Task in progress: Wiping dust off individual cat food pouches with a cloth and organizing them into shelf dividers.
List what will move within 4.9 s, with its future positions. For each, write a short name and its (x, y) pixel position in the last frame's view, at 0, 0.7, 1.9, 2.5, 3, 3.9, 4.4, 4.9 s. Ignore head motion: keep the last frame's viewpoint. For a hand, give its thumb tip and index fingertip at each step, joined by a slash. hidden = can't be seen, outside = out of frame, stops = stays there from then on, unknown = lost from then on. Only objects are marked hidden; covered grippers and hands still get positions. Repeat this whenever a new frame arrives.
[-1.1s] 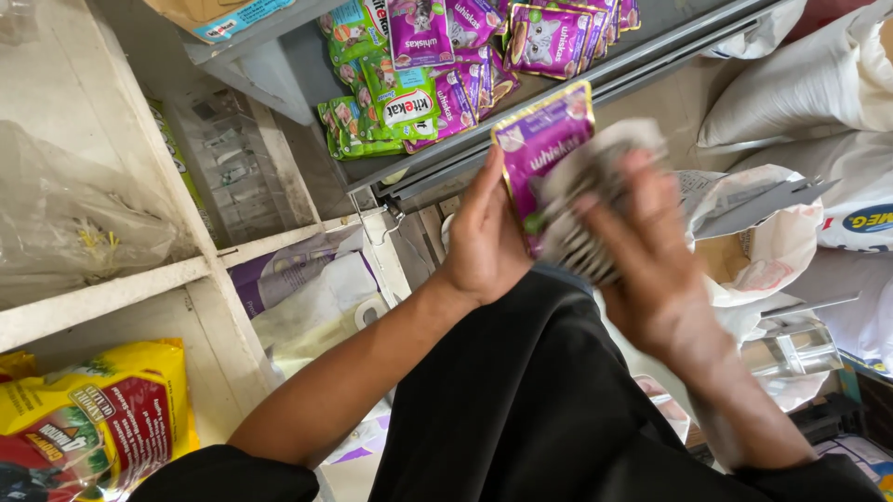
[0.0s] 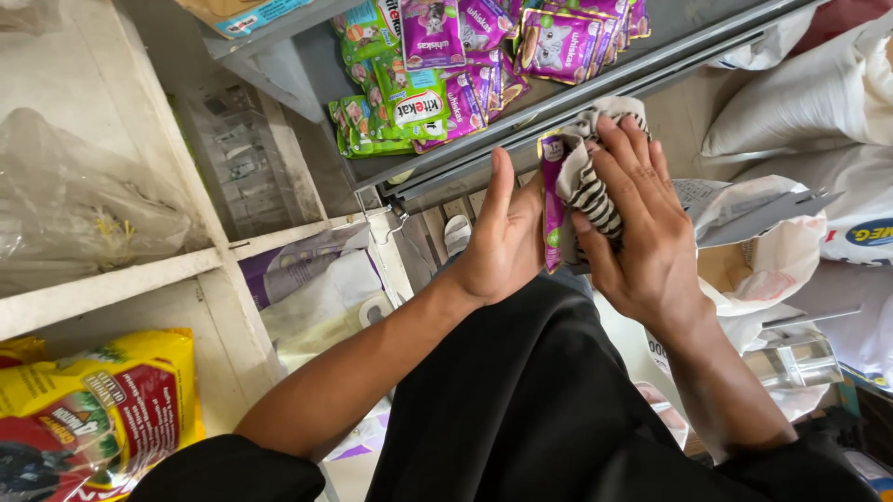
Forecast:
purple Whiskas cat food pouch: (561, 195) (592, 182) (585, 168) (583, 166) (577, 153) (569, 150) (575, 163) (572, 174)
black and white striped cloth: (600, 174) (661, 189) (566, 213) (574, 193) (572, 203) (563, 217) (586, 190) (593, 180)
left hand: (497, 156)/(605, 152) (551, 161)/(553, 121) (494, 167)/(586, 161) (488, 170)/(580, 150) (482, 164)/(579, 143) (468, 161)/(566, 146) (481, 167)/(581, 148) (478, 165)/(579, 153)
right hand: (570, 229)/(579, 161) (609, 186)/(619, 180) (556, 265)/(548, 188) (556, 259)/(545, 177) (564, 263)/(559, 174) (557, 277)/(546, 192) (565, 263)/(561, 175) (573, 251)/(564, 173)

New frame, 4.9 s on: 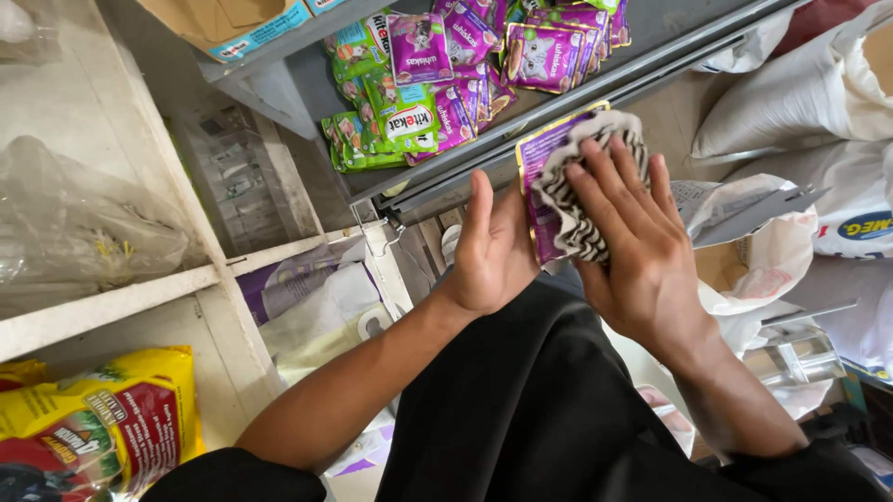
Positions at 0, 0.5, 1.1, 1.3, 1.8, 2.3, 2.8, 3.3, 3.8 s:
purple Whiskas cat food pouch: (569, 181) (561, 164) (549, 155) (552, 156) (540, 151) (527, 153) (694, 92) (801, 53) (811, 78)
black and white striped cloth: (590, 187) (559, 228) (561, 223) (565, 241) (584, 214) (559, 232) (724, 171) (857, 98) (891, 38)
left hand: (476, 175)/(576, 161) (465, 169)/(565, 151) (476, 165)/(555, 140) (492, 168)/(561, 150) (498, 161)/(543, 133) (488, 163)/(537, 134) (648, 87)/(715, 65) (770, 38)/(823, 26) (730, 63)/(813, 48)
right hand: (573, 258)/(561, 181) (554, 291)/(542, 212) (562, 293)/(540, 220) (548, 296)/(534, 228) (569, 280)/(555, 211) (575, 296)/(546, 229) (716, 231)/(709, 156) (842, 144)/(857, 79) (865, 90)/(876, 20)

